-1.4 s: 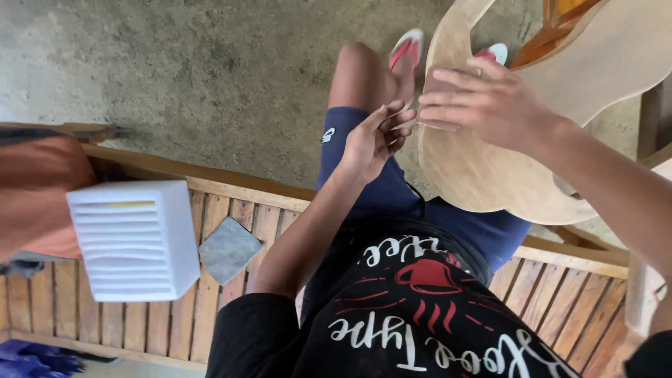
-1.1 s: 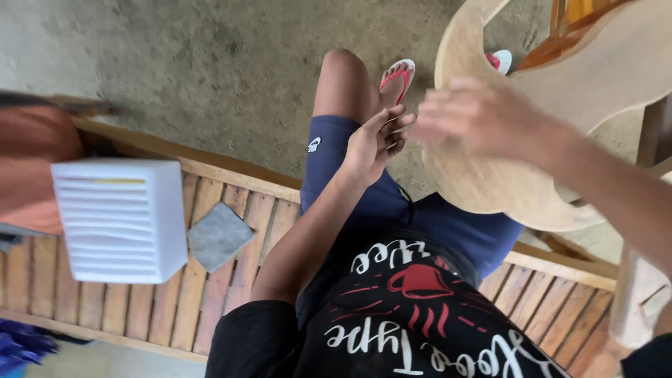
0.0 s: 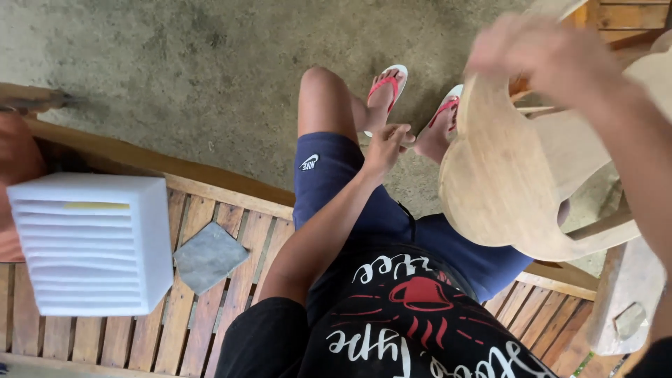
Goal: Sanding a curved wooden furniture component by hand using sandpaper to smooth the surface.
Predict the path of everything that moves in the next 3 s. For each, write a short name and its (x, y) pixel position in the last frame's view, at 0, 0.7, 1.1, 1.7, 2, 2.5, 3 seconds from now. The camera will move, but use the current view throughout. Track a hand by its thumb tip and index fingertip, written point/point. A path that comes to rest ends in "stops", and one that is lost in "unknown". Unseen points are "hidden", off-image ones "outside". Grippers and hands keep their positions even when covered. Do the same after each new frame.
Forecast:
curved pale wooden chair frame: (551, 158) (569, 147) (571, 154) (566, 150) (563, 148) (612, 141) (608, 150)
left hand: (407, 126)/(414, 129) (410, 124)/(414, 129) (410, 122)/(413, 126) (412, 119)/(414, 123) (414, 120)/(417, 124) (414, 106)/(416, 107) (412, 106)/(415, 112)
right hand: (536, 75)/(481, 62) (584, 33)/outside (578, 21)/outside unknown

